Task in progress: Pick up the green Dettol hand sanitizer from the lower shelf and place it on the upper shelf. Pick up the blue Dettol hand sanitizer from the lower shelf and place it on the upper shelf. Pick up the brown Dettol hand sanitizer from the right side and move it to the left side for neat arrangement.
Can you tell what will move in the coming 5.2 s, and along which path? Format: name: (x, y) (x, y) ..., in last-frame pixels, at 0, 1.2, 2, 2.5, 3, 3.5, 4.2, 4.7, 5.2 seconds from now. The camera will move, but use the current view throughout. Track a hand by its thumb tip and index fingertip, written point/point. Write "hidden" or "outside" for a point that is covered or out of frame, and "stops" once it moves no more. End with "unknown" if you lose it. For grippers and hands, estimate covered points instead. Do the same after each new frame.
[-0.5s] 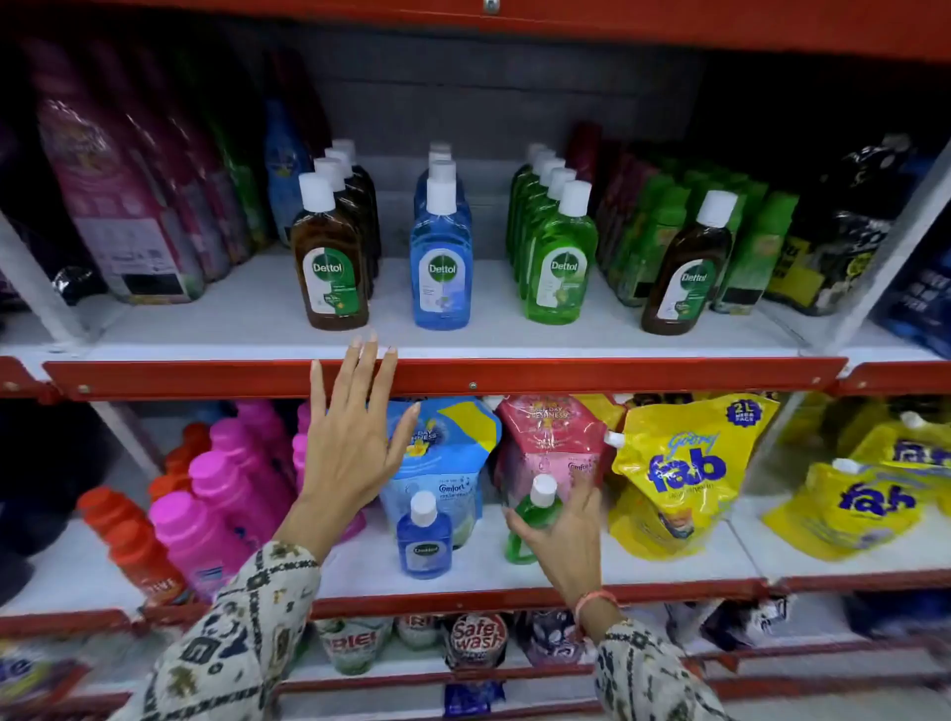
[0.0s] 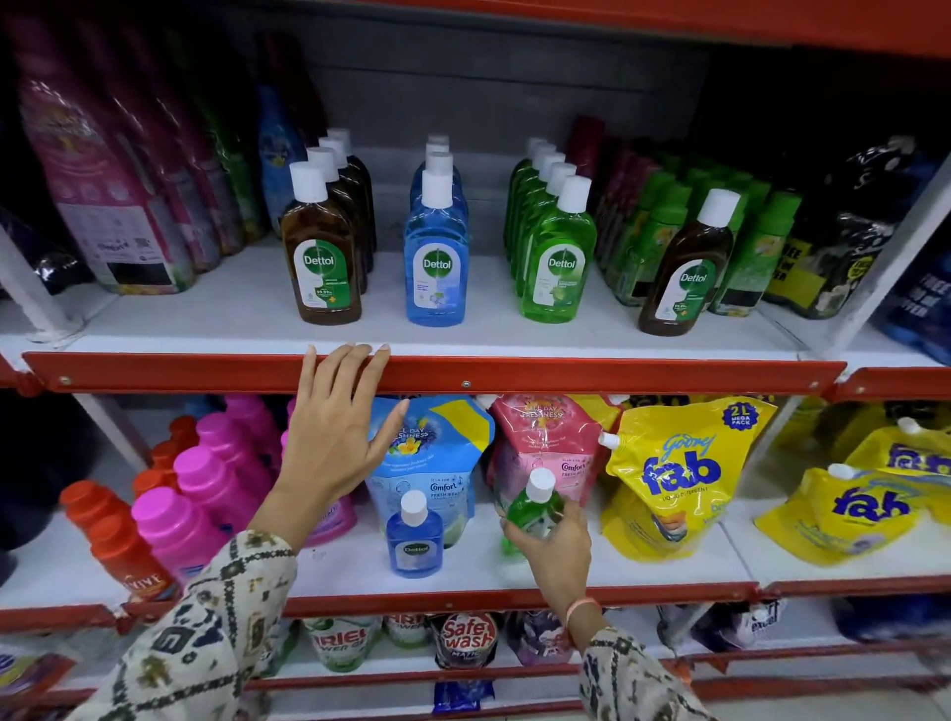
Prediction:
green Dettol bottle: (532, 514) (570, 281) stops
blue Dettol bottle: (415, 538) (415, 538) (415, 538) (414, 533) (417, 516) (432, 354) (429, 282) stops
left hand: (398, 396)/(378, 350) (383, 390)/(385, 352) (357, 393)/(340, 337) (352, 391)/(338, 344) (360, 401)/(342, 346) (343, 399)/(343, 353) (334, 386)/(346, 360) (355, 374)/(342, 370) (373, 376)/(350, 356)
right hand: (502, 525)/(547, 498) (544, 275)/(589, 260) (482, 359)/(542, 313) (378, 539)/(446, 510) (378, 526)/(438, 500) (388, 382)/(461, 330) (402, 278)/(463, 260) (499, 321)/(507, 296) (645, 301)/(725, 288)

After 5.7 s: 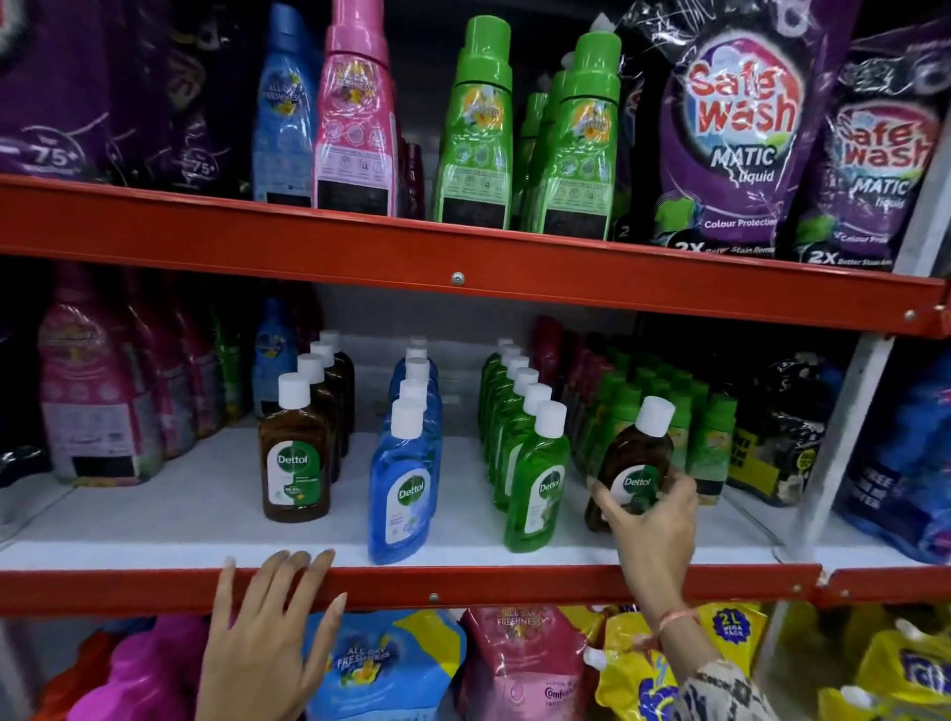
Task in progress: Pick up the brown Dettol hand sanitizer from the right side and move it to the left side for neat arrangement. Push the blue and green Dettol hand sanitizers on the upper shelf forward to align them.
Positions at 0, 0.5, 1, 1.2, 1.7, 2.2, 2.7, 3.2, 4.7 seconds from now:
brown Dettol bottle: (632, 468) (409, 479) (287, 483) (282, 485) (289, 488) (263, 486) (267, 489) stops
left hand: (334, 591)/(313, 562) (232, 604)/(220, 564) (216, 610)/(217, 573) (216, 613)/(219, 571) (198, 565)/(245, 505) (169, 489)/(240, 492) (149, 511)/(232, 489) (292, 498)/(344, 490) (457, 493)/(493, 492)
right hand: (593, 484)/(658, 476) (348, 508)/(443, 468) (228, 504)/(317, 472) (224, 506)/(313, 479) (279, 484)/(313, 490) (289, 483)/(293, 492) (288, 493)/(294, 495) (467, 463)/(436, 491) (600, 458)/(570, 504)

